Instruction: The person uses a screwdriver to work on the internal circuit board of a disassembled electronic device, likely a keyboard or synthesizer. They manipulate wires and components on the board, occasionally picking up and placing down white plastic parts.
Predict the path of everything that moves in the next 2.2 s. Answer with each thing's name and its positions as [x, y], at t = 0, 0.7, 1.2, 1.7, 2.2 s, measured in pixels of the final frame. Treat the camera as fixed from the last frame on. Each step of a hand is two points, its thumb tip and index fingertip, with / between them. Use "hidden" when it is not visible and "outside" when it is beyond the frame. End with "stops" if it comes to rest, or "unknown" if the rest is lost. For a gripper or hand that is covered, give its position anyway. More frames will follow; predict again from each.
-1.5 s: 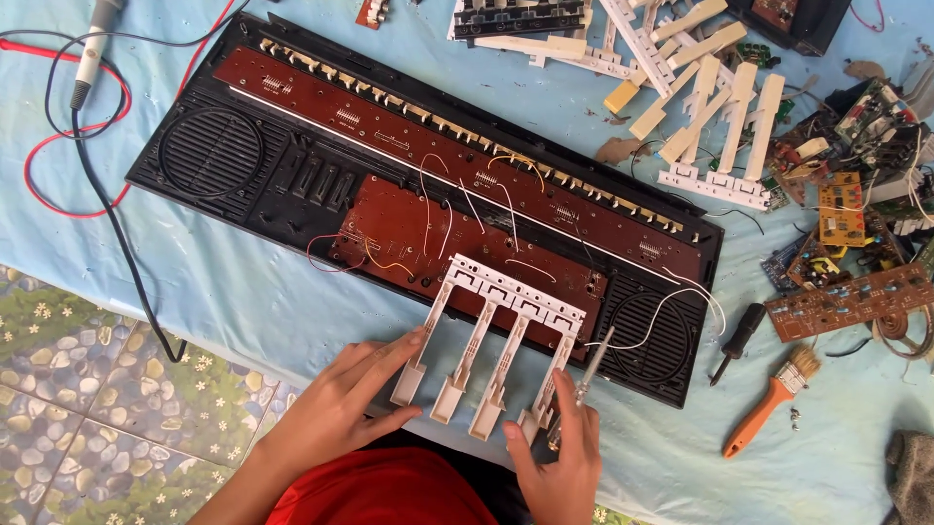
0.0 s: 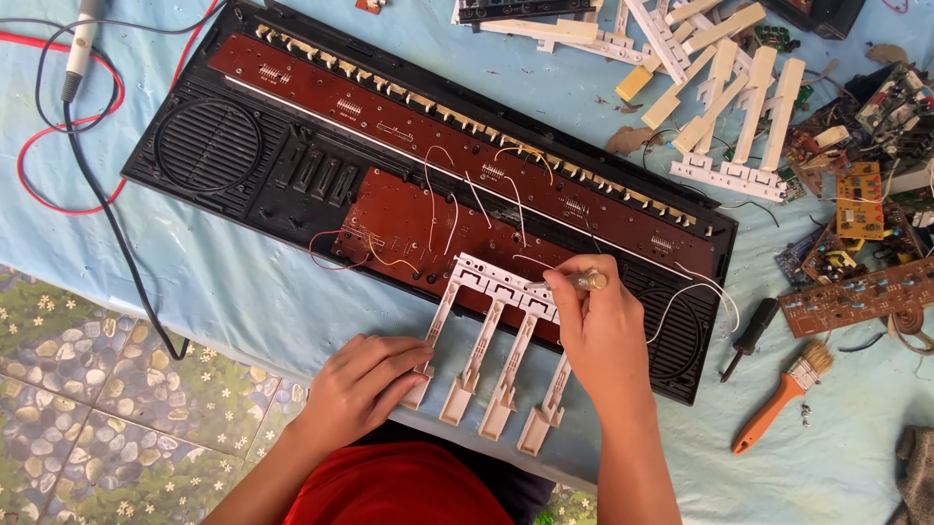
left hand: [421, 375]/[429, 355] [419, 375]/[429, 356] [413, 396]/[426, 351] [429, 403]/[426, 334] [419, 396]/[425, 325]

